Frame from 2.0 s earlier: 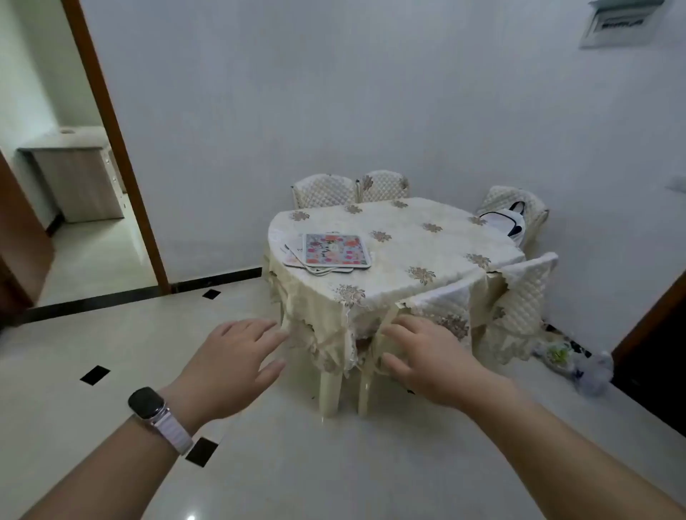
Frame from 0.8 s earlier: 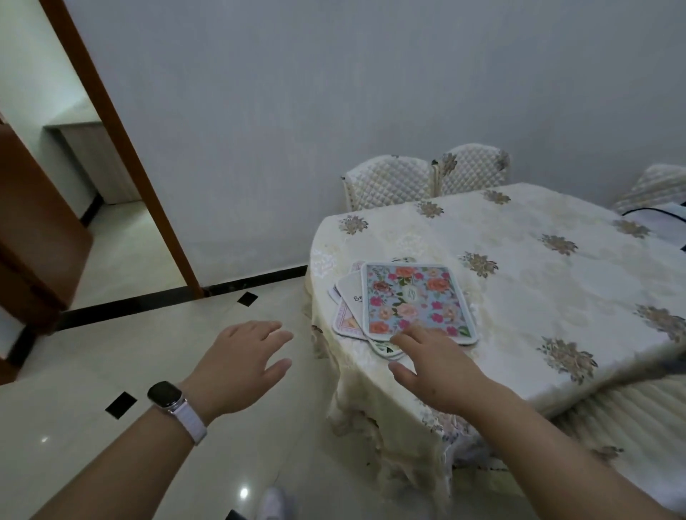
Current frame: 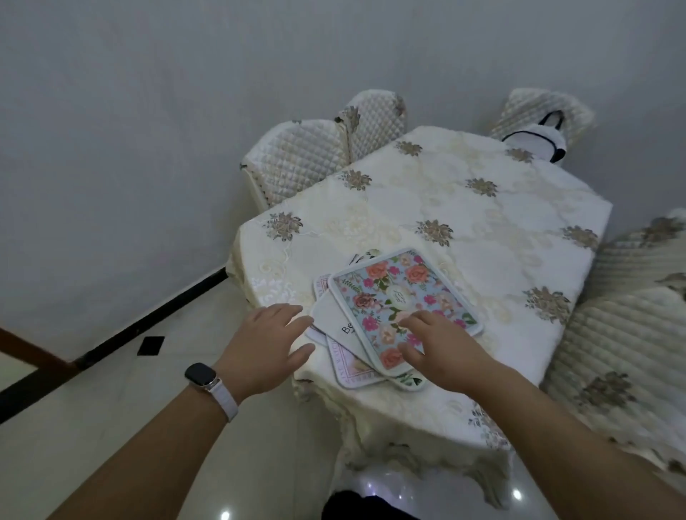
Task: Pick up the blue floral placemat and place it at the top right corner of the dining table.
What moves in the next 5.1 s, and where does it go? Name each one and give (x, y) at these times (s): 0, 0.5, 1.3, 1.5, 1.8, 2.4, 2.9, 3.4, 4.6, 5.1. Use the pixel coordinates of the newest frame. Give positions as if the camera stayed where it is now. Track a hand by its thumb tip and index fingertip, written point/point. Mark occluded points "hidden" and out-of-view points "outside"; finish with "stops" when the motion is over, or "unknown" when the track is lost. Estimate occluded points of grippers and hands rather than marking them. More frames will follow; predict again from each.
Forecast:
blue floral placemat: (402, 303) (402, 303) (399, 304) (399, 304) (398, 304) (399, 300) (432, 308) (470, 345) outside outside
left hand: (309, 347)/(306, 326) (336, 288)/(341, 273) (350, 280)/(353, 270) (357, 270)/(359, 265) (370, 263)/(371, 258) (377, 259)/(378, 257) (399, 261)/(403, 258) (427, 288)/(431, 285) outside outside
right hand: (399, 341)/(397, 320) (411, 308)/(411, 298) (418, 337)/(428, 336) (426, 331)/(433, 336) (436, 331)/(449, 344) (429, 341)/(433, 335) (463, 359)/(468, 346) (514, 421)/(524, 412) outside outside

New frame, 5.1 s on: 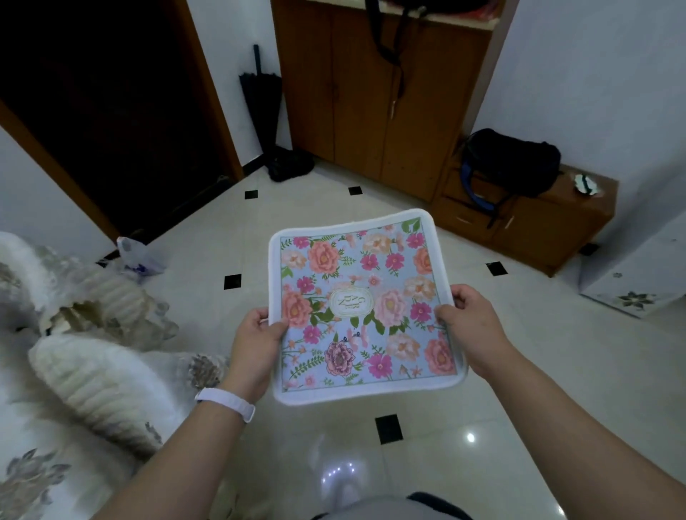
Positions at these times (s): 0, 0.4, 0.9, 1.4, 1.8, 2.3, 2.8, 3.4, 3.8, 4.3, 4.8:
blue floral placemat: (358, 306) (300, 248) (246, 180) (190, 167) (130, 148) (48, 131) outside outside outside outside outside
left hand: (288, 319)/(283, 316) (241, 273)/(236, 272) (197, 207)/(192, 208) (149, 198)/(144, 198) (92, 179)/(89, 179) (11, 165)/(5, 165) outside outside outside outside outside
right hand: (438, 306)/(434, 299) (367, 237)/(363, 230) (297, 164)/(293, 158) (237, 148)/(230, 141) (174, 126)/(166, 121) (95, 111)/(85, 104) (19, 104)/(6, 95) outside outside outside outside

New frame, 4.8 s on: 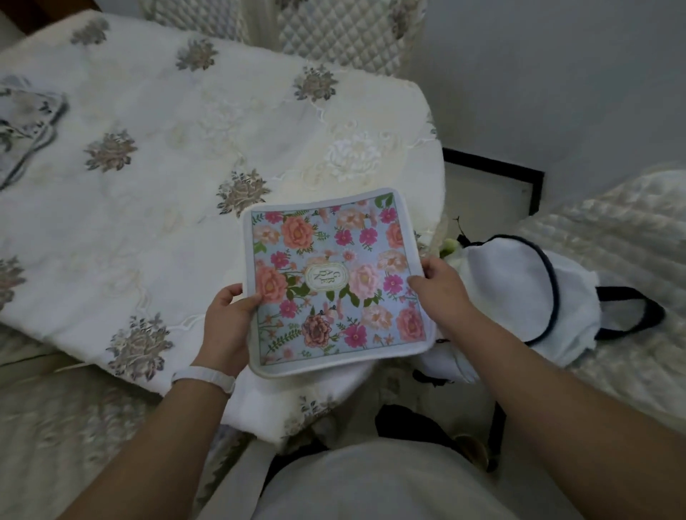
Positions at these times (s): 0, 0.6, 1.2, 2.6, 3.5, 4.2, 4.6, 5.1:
blue floral placemat: (333, 279) (348, 264) (371, 247) (359, 236) (356, 236) (363, 234) stops
left hand: (262, 295)/(254, 292) (301, 293)/(291, 288) (348, 292)/(343, 281) (343, 272)/(337, 273) (297, 262)/(265, 245) (312, 250)/(301, 231) (313, 268)/(305, 237) (314, 286)/(311, 242)
right hand: (411, 275)/(406, 268) (427, 241)/(423, 239) (414, 294)/(413, 279) (408, 176)/(401, 171) (429, 231)/(432, 215) (419, 273)/(421, 249) (422, 272)/(425, 247) (424, 269)/(422, 241)

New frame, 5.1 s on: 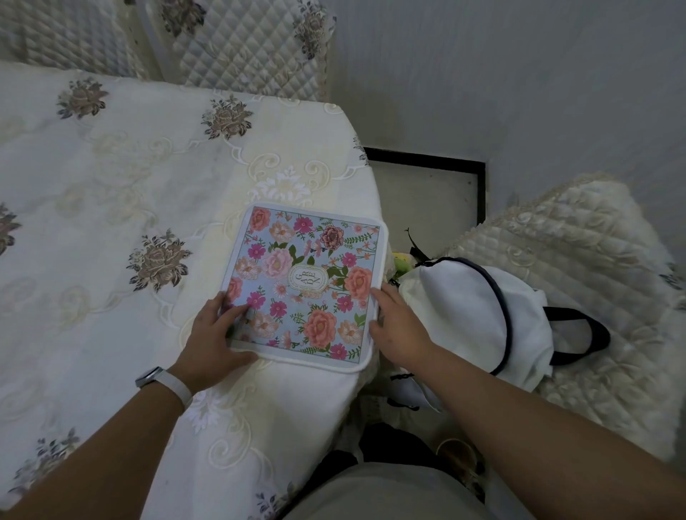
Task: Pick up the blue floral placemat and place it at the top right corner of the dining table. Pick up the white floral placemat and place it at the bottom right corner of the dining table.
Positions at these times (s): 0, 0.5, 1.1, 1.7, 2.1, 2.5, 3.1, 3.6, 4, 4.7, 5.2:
left hand: (254, 358)/(244, 306) (213, 351)/(203, 325) (58, 517)/(43, 489) outside unknown
right hand: (370, 319)/(364, 288) (372, 291)/(367, 274) (181, 386)/(166, 361) outside outside outside outside outside outside outside outside

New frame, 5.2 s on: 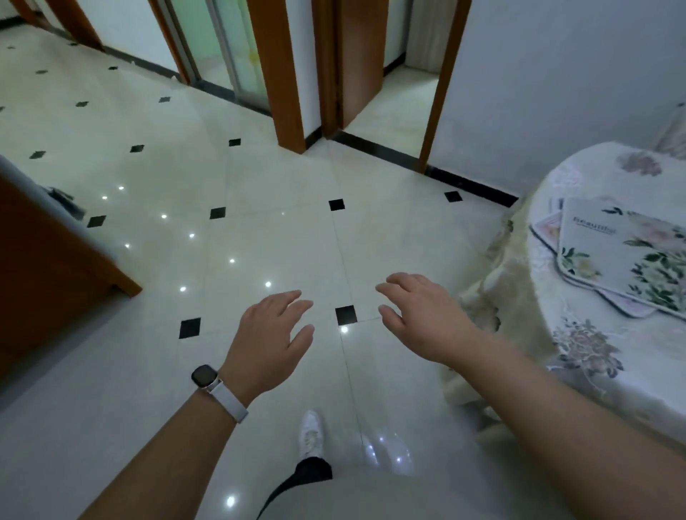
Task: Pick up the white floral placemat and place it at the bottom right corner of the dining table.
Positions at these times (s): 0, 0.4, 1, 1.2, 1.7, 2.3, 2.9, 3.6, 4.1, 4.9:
white floral placemat: (632, 250) (632, 250) (632, 250) (632, 250) (632, 250) (632, 250) (623, 242) (644, 255) (656, 318) outside
left hand: (308, 325)/(308, 307) (334, 211)/(340, 205) (456, 176)/(456, 177) (509, 171)/(507, 173) (593, 183)/(598, 183) (607, 199)/(611, 204) (613, 204)/(623, 204) (647, 212)/(655, 213) (674, 261)/(684, 261) outside
right hand: (384, 305)/(380, 287) (428, 235)/(434, 222) (516, 201)/(522, 196) (574, 198)/(578, 196) (639, 236)/(649, 238) (617, 261)/(625, 271) (629, 276)/(638, 294) (620, 292)/(630, 290) (617, 365)/(633, 370) outside

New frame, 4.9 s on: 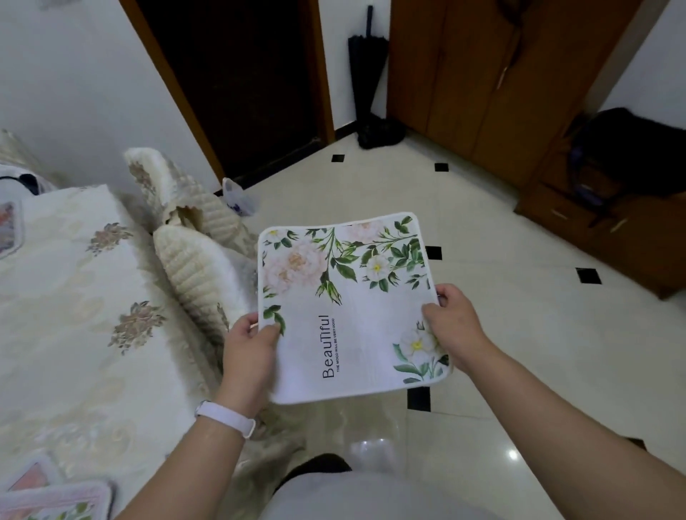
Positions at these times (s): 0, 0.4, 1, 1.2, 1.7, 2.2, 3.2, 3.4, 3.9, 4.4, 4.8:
white floral placemat: (348, 307) (363, 248) (333, 140) (317, 132) (288, 100) (217, 103) (79, 171) (77, 184) (79, 209) (75, 227) (86, 240)
left hand: (273, 324)/(274, 316) (304, 255)/(303, 250) (282, 151)/(282, 145) (272, 142)/(271, 137) (252, 112)/(251, 106) (185, 117)/(182, 114) (50, 193)/(46, 195) (55, 206)/(50, 207) (83, 229)/(79, 232) (92, 247)/(86, 248) (102, 260)/(104, 261)
right hand: (428, 309)/(422, 296) (428, 250)/(425, 240) (385, 135)/(381, 127) (365, 125)/(361, 118) (326, 87)/(322, 81) (252, 87)/(247, 83) (106, 141)/(99, 141) (97, 152)/(91, 154) (78, 182)/(73, 181) (68, 201)/(62, 199) (84, 209)/(77, 210)

